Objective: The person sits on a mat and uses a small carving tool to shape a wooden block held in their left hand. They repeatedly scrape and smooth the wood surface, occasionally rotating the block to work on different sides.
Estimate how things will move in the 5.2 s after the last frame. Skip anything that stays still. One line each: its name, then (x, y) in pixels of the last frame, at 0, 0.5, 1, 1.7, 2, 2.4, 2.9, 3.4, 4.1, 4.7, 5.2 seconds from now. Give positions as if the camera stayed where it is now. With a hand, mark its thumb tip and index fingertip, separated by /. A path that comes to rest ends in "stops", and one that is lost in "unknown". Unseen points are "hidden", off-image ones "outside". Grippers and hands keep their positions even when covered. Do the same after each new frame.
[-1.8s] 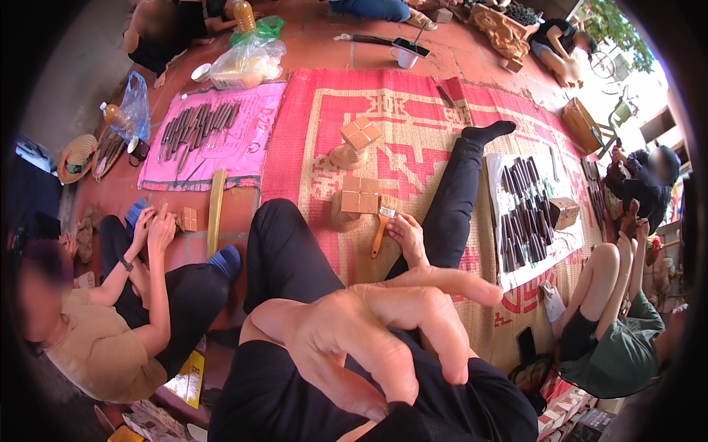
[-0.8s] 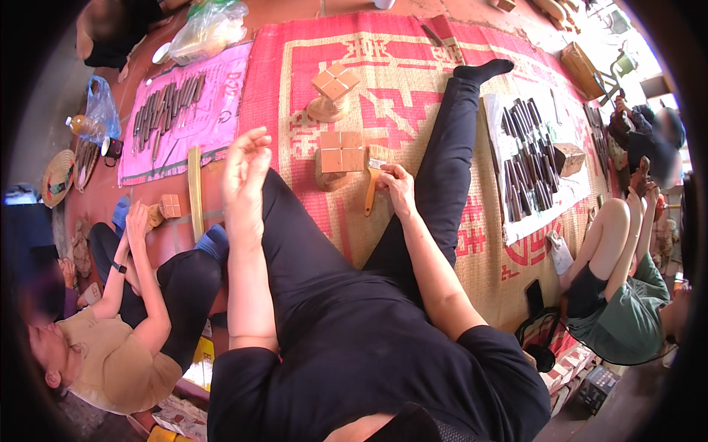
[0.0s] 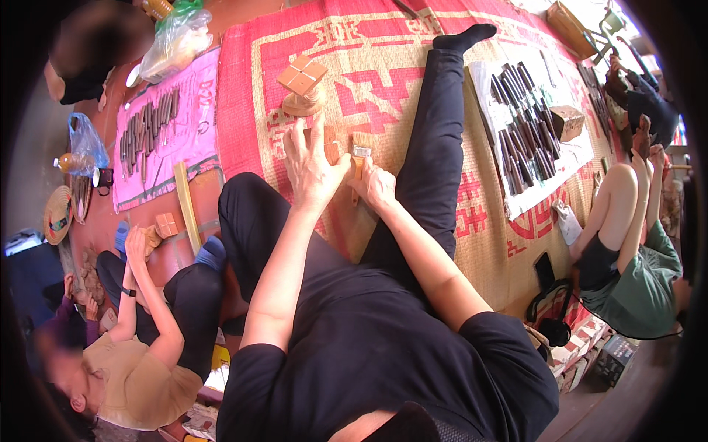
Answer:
carved wooden figurine with square block end: (330, 148) (299, 162) (294, 156) (292, 157) (292, 157) (292, 163) (295, 162) (294, 157) stops
paintbrush with orange handle: (362, 156) (371, 153) (375, 142) (371, 128) (363, 146) (306, 149) (311, 154) (353, 150) (356, 161) (315, 197) (326, 199)
left hand: (342, 156)/(320, 115) (292, 174)/(276, 128) (272, 160)/(252, 126) (260, 140)/(250, 122) (268, 131)/(255, 123) (265, 127)/(260, 123) (270, 128)/(264, 126) (269, 129)/(262, 126) (264, 126)/(260, 127) (271, 123)/(262, 125) (279, 124)/(265, 123)
right hand: (352, 179)/(368, 167) (372, 170)/(377, 165) (384, 165)/(381, 155) (352, 178)/(366, 136) (353, 165)/(362, 152) (316, 152)/(314, 150) (326, 156)/(322, 152) (352, 149)/(348, 148) (357, 165)/(353, 162) (322, 204)/(320, 197) (335, 205)/(334, 200)

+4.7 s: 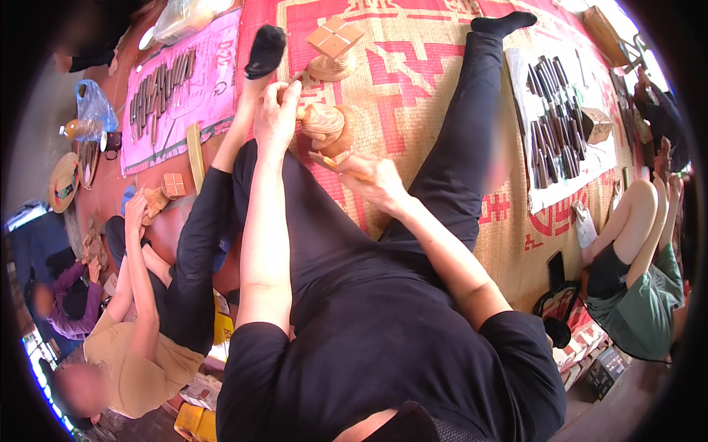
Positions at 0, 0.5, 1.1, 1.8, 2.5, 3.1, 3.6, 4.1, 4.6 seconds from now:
carved wooden figurine with square block end: (319, 122) (321, 123) (323, 121) (325, 127) (332, 142) (354, 157) (340, 160) (331, 133) (339, 138)
paintbrush with orange handle: (338, 167) (350, 170) (357, 157) (383, 136) (392, 120) (398, 135) (383, 136) (399, 132) (370, 136)
left hand: (295, 86)/(284, 88) (304, 87)/(287, 85) (306, 87)/(289, 84) (320, 100)/(305, 87) (342, 141)/(323, 116) (364, 177)/(343, 129) (343, 163)/(327, 151) (317, 128)/(315, 105) (337, 145)/(325, 108)
right hand: (345, 174)/(344, 167) (359, 177)/(359, 171) (363, 166)/(363, 160) (397, 130)/(397, 129) (400, 117)/(400, 117) (401, 130)/(404, 132) (388, 136)/(389, 132) (403, 134)/(404, 132) (384, 132)/(385, 132)

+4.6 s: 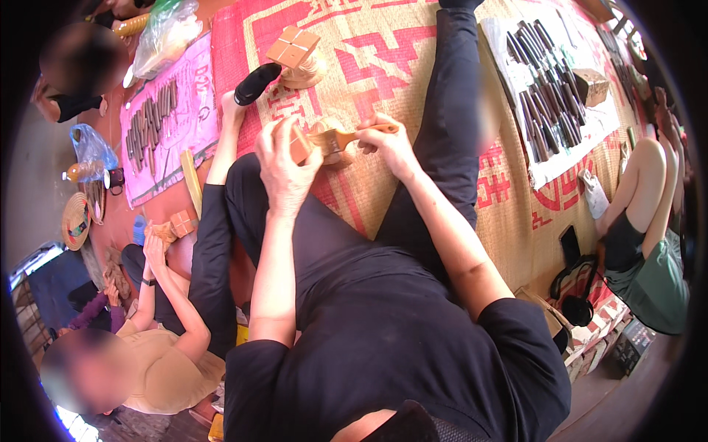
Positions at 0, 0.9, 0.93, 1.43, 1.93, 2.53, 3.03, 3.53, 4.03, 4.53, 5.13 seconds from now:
carved wooden figurine with square block end: (316, 146) (303, 153) (301, 154) (300, 151) (301, 152) (301, 152) (302, 159) (304, 155) (308, 155) stops
paintbrush with orange handle: (350, 137) (360, 119) (353, 123) (321, 152) (347, 131) (335, 143) (330, 134) (340, 125) (333, 115) (335, 128) (353, 120)
left hand: (316, 152)/(296, 119) (274, 150)/(266, 134) (271, 152)/(264, 135) (271, 149)/(264, 129) (267, 145)/(260, 127) (272, 144)/(264, 123) (275, 145)/(265, 126) (283, 150)/(272, 128) (289, 149)/(279, 127) (296, 148)/(288, 125) (291, 145)/(283, 124)
right hand: (363, 131)/(364, 130) (360, 123)/(362, 121) (357, 126)/(359, 124) (334, 148)/(336, 145) (347, 140)/(348, 137) (342, 143)/(345, 141) (338, 132)/(340, 132) (345, 121)/(346, 120) (335, 116)/(338, 113) (341, 122)/(344, 120) (356, 127)/(356, 124)

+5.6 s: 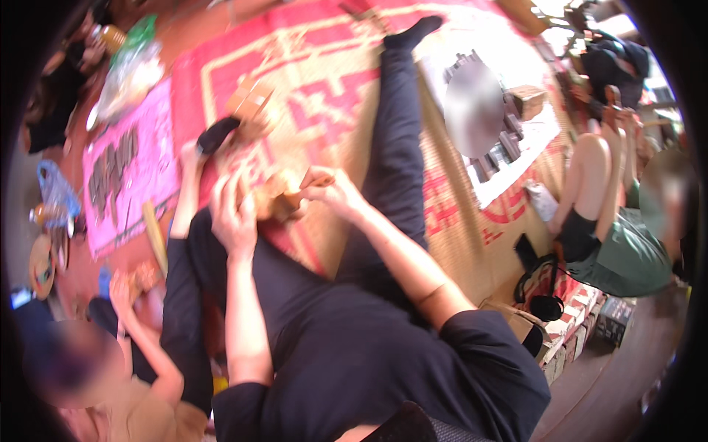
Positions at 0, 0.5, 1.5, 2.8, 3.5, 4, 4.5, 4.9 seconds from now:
paintbrush with orange handle: (299, 196) (325, 161) (304, 171) (319, 183) (305, 151) (312, 167) (315, 170) (306, 180)
left hand: (249, 191)/(240, 170) (241, 192)/(234, 171) (232, 189)/(226, 169) (240, 187)/(234, 166) (242, 188)/(235, 167) (237, 187)/(231, 166) (233, 186)/(227, 167) (232, 182)/(226, 163)
right hand: (309, 189)/(309, 186) (325, 164)/(327, 164) (307, 169)/(311, 170) (323, 169)/(327, 171) (312, 151)/(316, 152) (320, 160)/(324, 159) (320, 170)/(323, 169) (320, 176)/(321, 175)

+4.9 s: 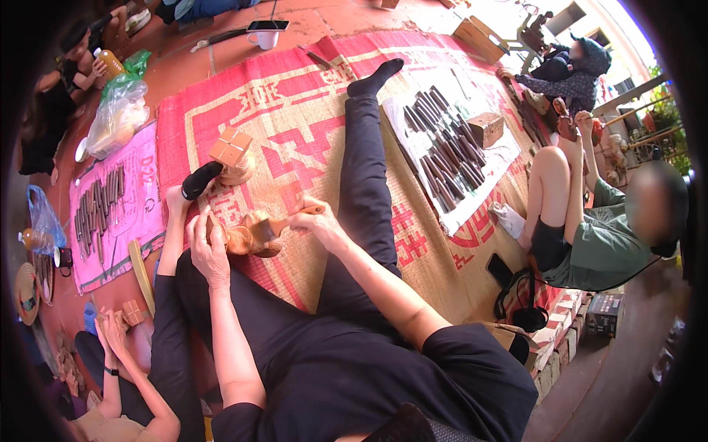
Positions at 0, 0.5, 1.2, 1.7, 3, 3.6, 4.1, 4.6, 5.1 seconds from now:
carved wooden figurine with square block end: (241, 238) (245, 235) (246, 227) (244, 226) (255, 228) (255, 232) (254, 231) (247, 229) (242, 230)
paintbrush with orange handle: (282, 223) (300, 218) (280, 232) (280, 226) (297, 196) (280, 217) (290, 206) (287, 241) (305, 218)
left hand: (214, 226)/(209, 208) (212, 222)/(206, 205) (214, 202)/(206, 192) (214, 202)/(205, 192) (236, 208)/(223, 194) (235, 212)/(224, 196) (237, 213)/(225, 196) (220, 206)/(210, 193) (206, 207)/(200, 197)
right hand: (294, 219)/(295, 218) (306, 217)/(309, 217) (293, 227)/(295, 226) (286, 223)/(288, 221) (297, 200)/(298, 200) (288, 210)/(289, 212) (293, 210)/(295, 208) (296, 235)/(297, 233) (313, 219)/(315, 217)

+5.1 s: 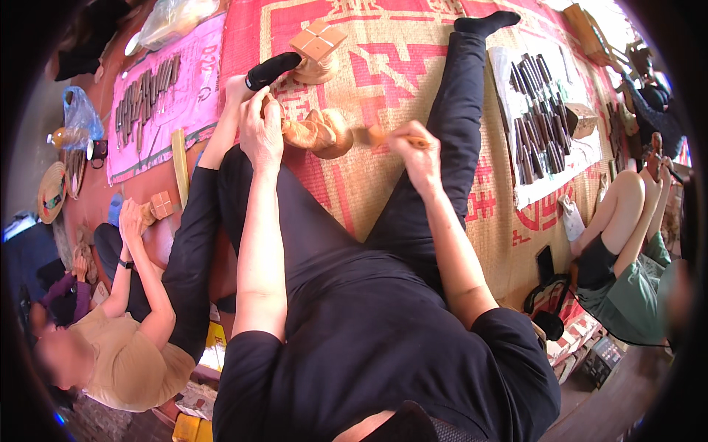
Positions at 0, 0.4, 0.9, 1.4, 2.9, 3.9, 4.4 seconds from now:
carved wooden figurine with square block end: (308, 133) (312, 136) (327, 142) (321, 143) (316, 142) stops
paintbrush with orange handle: (384, 137) (391, 120) (370, 137) (371, 115) (375, 125) (333, 230) (353, 210)
left hand: (271, 101)/(266, 89) (287, 109)/(280, 93) (317, 126)/(312, 102) (304, 134)/(300, 109) (299, 129)/(293, 106) (291, 114)/(282, 95) (295, 113)/(286, 93)
right hand: (392, 140)/(395, 139) (389, 122)/(391, 121) (376, 131)/(377, 132) (375, 117)/(375, 117) (381, 117)/(384, 120) (347, 217)/(350, 212) (362, 198)/(364, 193)

